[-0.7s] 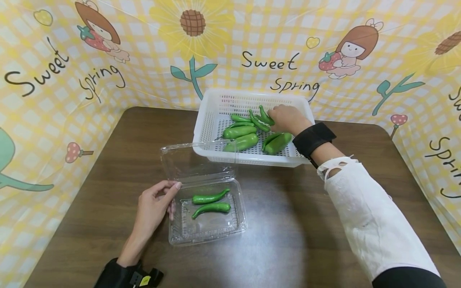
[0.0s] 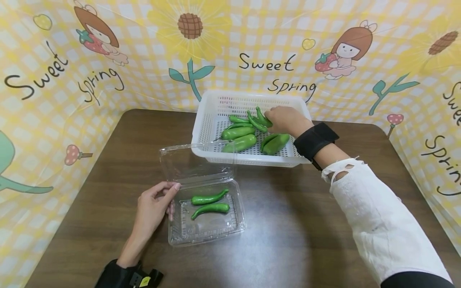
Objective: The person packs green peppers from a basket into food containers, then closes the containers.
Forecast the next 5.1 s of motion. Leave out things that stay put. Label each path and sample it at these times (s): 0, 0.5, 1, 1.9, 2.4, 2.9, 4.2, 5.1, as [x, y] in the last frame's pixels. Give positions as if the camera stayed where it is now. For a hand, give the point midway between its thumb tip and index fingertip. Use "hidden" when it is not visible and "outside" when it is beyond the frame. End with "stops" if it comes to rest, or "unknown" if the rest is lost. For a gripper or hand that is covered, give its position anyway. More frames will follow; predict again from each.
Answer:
pair of slim green peppers: [264, 118] [264, 120] [264, 123] [267, 130] [268, 137] [256, 152] [204, 205] [204, 219]
right hand: [262, 127] [263, 130] [264, 134] [265, 138] [265, 144] [254, 159] [209, 209] [208, 222]

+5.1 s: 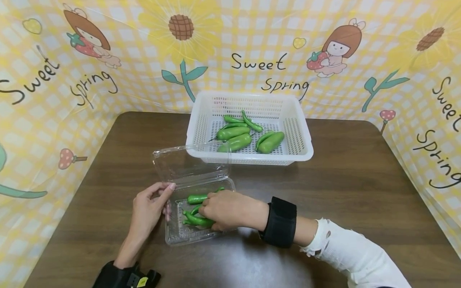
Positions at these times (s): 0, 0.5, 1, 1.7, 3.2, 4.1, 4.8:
pair of slim green peppers: [199, 219] [198, 226] [197, 229] [199, 229] [204, 228] stops
right hand: [203, 222] [204, 224] [204, 224] [206, 225] [205, 193] [236, 120] [235, 108]

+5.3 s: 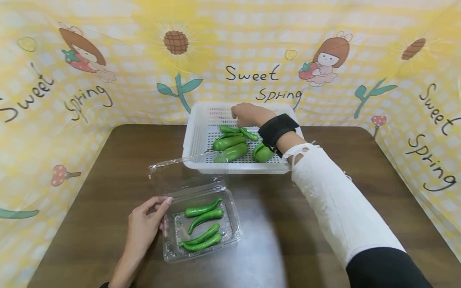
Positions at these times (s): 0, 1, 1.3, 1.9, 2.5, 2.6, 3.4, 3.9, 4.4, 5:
right hand: [229, 122] [228, 130] [228, 130] [229, 135] [230, 135] [230, 136] [230, 134] [231, 132] stops

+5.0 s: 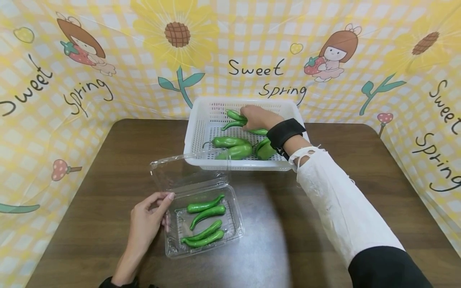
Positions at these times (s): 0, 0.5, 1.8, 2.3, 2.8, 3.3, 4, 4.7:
pair of green peppers, one thick and one curved: [237, 120] [241, 124] [249, 125] [255, 128] [258, 132] [263, 137] [265, 142] [265, 156]
right hand: [235, 125] [239, 129] [249, 130] [254, 133] [259, 138] [262, 142] [263, 148] [264, 161]

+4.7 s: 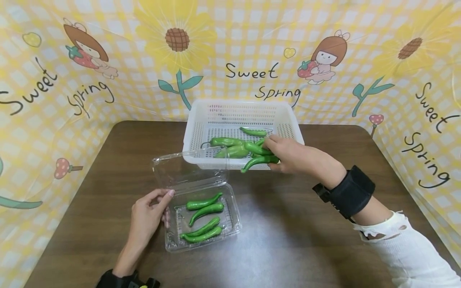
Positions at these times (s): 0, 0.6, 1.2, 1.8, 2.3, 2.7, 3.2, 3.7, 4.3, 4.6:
pair of green peppers, one thick and one curved: [261, 154] [258, 164] [251, 175] [238, 187] [220, 196] [202, 208] [200, 212] [198, 216] stops
right hand: [260, 159] [257, 168] [251, 179] [240, 191] [223, 198] [208, 208] [204, 212] stops

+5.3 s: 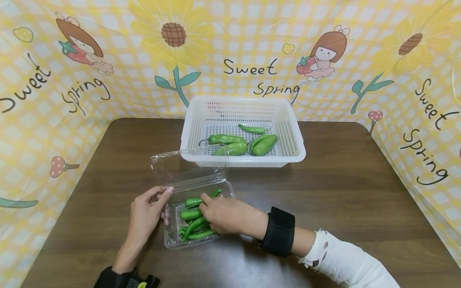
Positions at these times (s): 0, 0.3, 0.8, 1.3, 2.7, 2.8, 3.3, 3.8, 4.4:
right hand: [201, 215] [201, 216] [200, 214] [200, 210] [247, 144] [251, 139] [253, 121] [252, 116] [248, 119]

